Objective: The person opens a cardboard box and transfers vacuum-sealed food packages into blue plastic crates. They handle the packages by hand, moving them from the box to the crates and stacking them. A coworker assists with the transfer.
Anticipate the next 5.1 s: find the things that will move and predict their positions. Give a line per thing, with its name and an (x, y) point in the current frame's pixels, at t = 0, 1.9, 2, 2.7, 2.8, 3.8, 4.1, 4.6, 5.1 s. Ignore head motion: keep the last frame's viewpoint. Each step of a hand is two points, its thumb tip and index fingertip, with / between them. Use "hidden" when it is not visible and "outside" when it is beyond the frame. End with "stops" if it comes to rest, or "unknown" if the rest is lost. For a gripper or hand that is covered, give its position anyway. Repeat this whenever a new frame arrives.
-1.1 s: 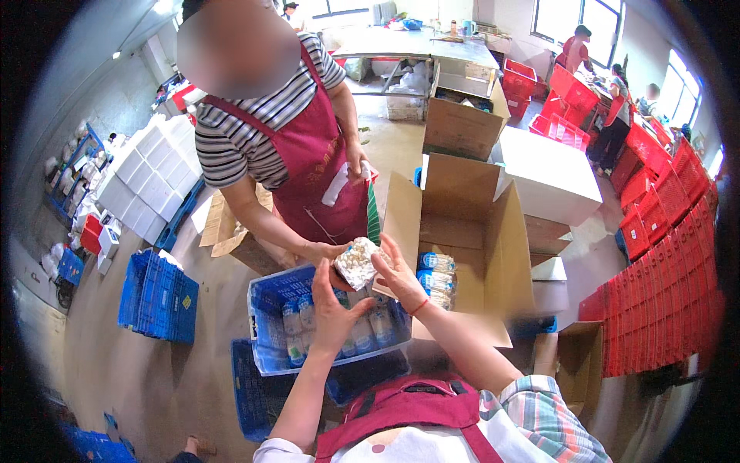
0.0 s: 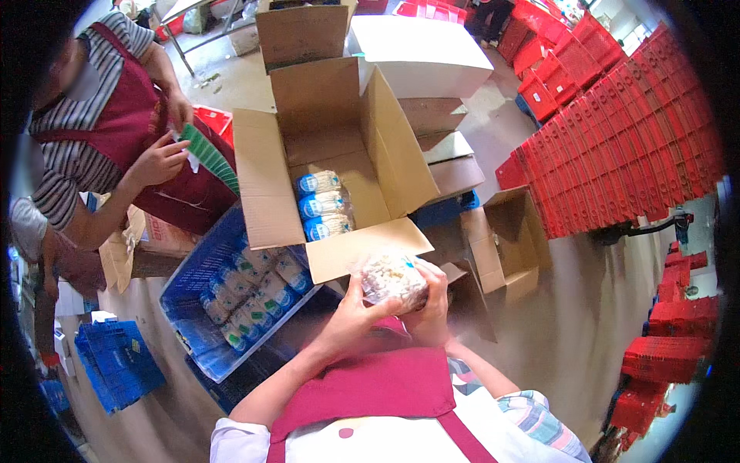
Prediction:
single mushroom package: (393, 281) (434, 280) (433, 281) (436, 282) (435, 282) (431, 278) (423, 271) (408, 270) (415, 267)
left hand: (394, 298)/(371, 260) (431, 274)/(428, 264) (429, 272)/(427, 265) (426, 269)/(428, 268) (426, 269)/(429, 267) (420, 271)/(429, 257) (419, 266)/(419, 250) (393, 260)/(399, 251) (383, 244)/(397, 240)
right hand: (389, 301)/(419, 266) (411, 300)/(448, 277) (411, 299)/(448, 276) (415, 303)/(449, 279) (415, 304)/(447, 279) (411, 300)/(443, 275) (405, 293)/(435, 265) (396, 293)/(424, 259) (402, 290)/(430, 262)

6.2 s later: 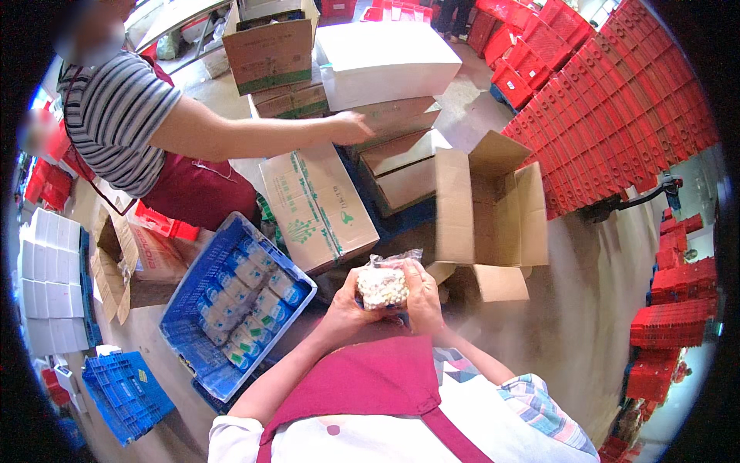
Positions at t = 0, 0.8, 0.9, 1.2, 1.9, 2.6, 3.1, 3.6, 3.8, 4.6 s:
single mushroom package: (384, 284) (433, 269) (461, 271) (471, 308) hidden hidden hidden hidden hidden hidden
large open cardboard box: (489, 214) (489, 214) (489, 214) (489, 214) (489, 214) (489, 214) (489, 214) (494, 224) (494, 209) (509, 224)
cardboard box with green tape: (318, 206) (318, 206) (318, 206) (318, 206) (318, 206) (312, 187) (304, 194) (317, 189) (322, 186) (322, 186)
cardboard box full of mushroom packages: (405, 170) (405, 170) (405, 170) (405, 170) (405, 170) (405, 170) (405, 170) (405, 170) (410, 170) (415, 190)
left hand: (390, 311)/(377, 275) (356, 292)/(346, 271) (335, 294)/(332, 281) (317, 313)/(314, 305) (320, 326)/(318, 323) (332, 257)/(318, 250) (318, 258)/(318, 250) (381, 210)/(382, 206) (393, 195)/(389, 189) (413, 203)/(411, 202)
right hand: (409, 261)/(390, 265) (463, 254)/(452, 254) (480, 259)/(471, 258) (484, 294)/(489, 296) (370, 236)/(374, 217) (386, 231)/(385, 222) (373, 243)/(373, 237) (506, 250)/(506, 249) (497, 237)/(502, 241) (437, 189)/(441, 175)

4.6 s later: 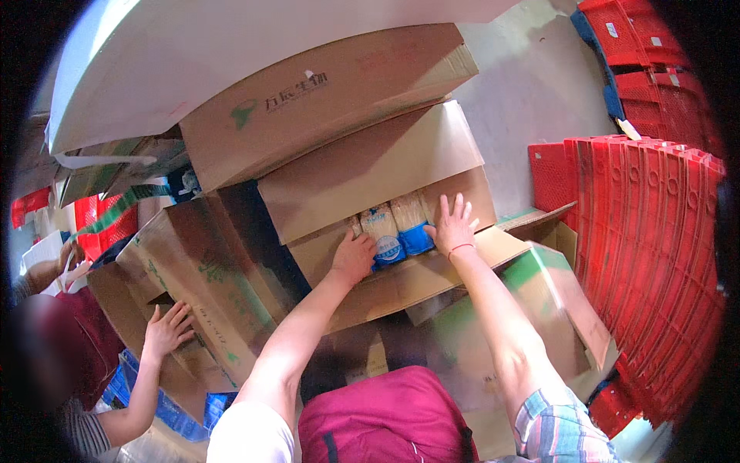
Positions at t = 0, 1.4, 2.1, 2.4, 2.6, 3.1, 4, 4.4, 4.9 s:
cardboard box full of mushroom packages: (387, 220) (378, 215) (275, 367) (190, 432) (151, 406) (135, 368) (173, 318) (176, 314) (162, 340)
bunch of three mushroom packages: hidden (373, 257) (373, 257) (373, 257) (373, 257) (373, 257) (373, 257) (373, 257) (313, 211)
left hand: (373, 258)/(370, 251) (293, 280)/(286, 284) (251, 426)/(247, 433) outside (263, 461)/(275, 459) (276, 433)/(308, 438) (288, 420)/(279, 406) (288, 405)/(267, 392) (300, 323)/(297, 314)
right hand: (431, 226)/(448, 194) (517, 193)/(528, 190) (622, 209)/(615, 189) outside unknown

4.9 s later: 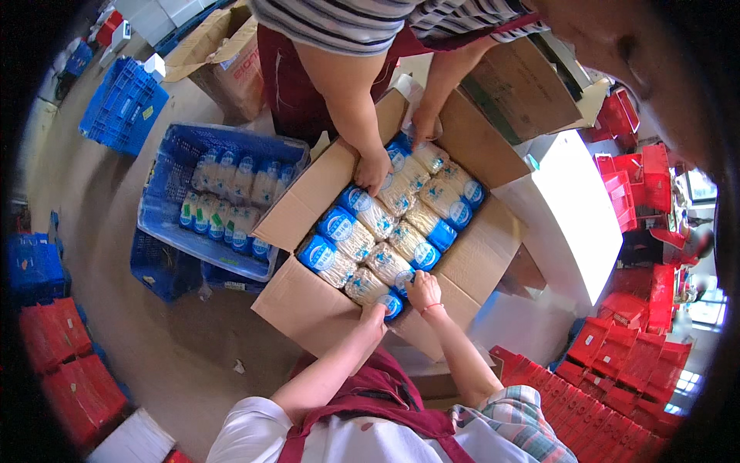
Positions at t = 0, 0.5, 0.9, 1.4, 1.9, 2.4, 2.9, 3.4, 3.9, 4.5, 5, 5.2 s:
bunch of three mushroom packages: (391, 269) (400, 272) (405, 273) (410, 276) (406, 277) (412, 275) (403, 266) (384, 277) (366, 282) (396, 301) (357, 287) (332, 285)
left hand: (387, 310)/(385, 304) (387, 305)/(388, 305) (405, 312)/(378, 301) (402, 296)/(379, 294) (401, 296)/(379, 297) (397, 296)/(387, 294) (365, 295)/(339, 260) (352, 302)/(331, 271) (353, 303)/(338, 278) (334, 311)/(312, 264) (247, 304)/(220, 258) (231, 304)/(209, 261)
right hand: (406, 284)/(417, 273) (420, 263)/(429, 252) (416, 254)/(433, 243) (415, 265)/(428, 251) (414, 272)/(429, 247) (415, 268)/(433, 238) (414, 291)/(451, 262) (399, 306)/(436, 277) (394, 311)/(435, 289) (392, 333)/(425, 318) (335, 331)/(370, 312) (300, 328)/(352, 314)

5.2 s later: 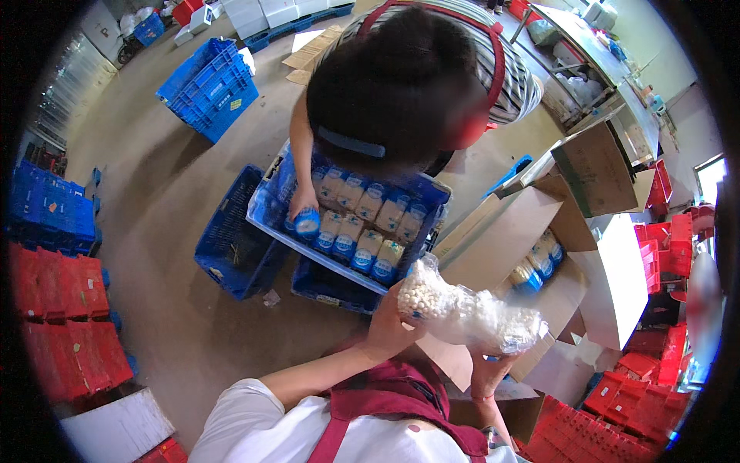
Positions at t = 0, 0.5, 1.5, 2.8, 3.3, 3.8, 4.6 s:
bunch of three mushroom packages: (472, 313) (449, 303) (359, 238) (373, 248) (365, 243) stops
single mushroom package: hidden hidden hidden (397, 258) (377, 278) (380, 265) (409, 309)
left hand: (428, 322)/(415, 285) (419, 313)/(407, 284) (339, 242)/(332, 228) (367, 267)/(358, 233) (292, 230)/(290, 209) (315, 235)/(319, 225) (397, 325)/(406, 296)
right hand: (471, 342)/(518, 331) (453, 328)/(496, 310) (370, 250)/(397, 251) (388, 258)/(410, 263) (383, 278)/(386, 281) (361, 282)/(389, 273) (424, 331)/(427, 322)

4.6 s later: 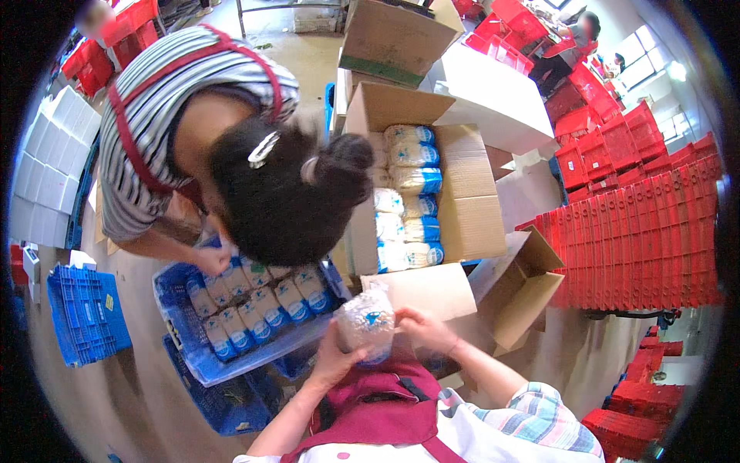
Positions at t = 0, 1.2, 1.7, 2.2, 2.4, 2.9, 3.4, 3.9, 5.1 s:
bunch of three mushroom packages: hidden (414, 192) (419, 196) (449, 191) (454, 217) (418, 292) (368, 346) (333, 354) (229, 351)
left hand: (372, 349)/(353, 318) (422, 222)/(414, 224) (429, 217)/(427, 219) (441, 222)/(416, 204) (427, 245)/(402, 218) (383, 332)/(348, 306) (345, 389)/(307, 369) (321, 397)/(285, 381) (225, 384)/(199, 372)
right hand: (395, 326)/(389, 316) (415, 176)/(415, 158) (424, 181)/(416, 161) (468, 198)/(479, 168) (466, 229)/(483, 199) (433, 298)/(458, 257) (391, 345)/(409, 307) (356, 355)/(368, 318) (250, 352)/(263, 321)

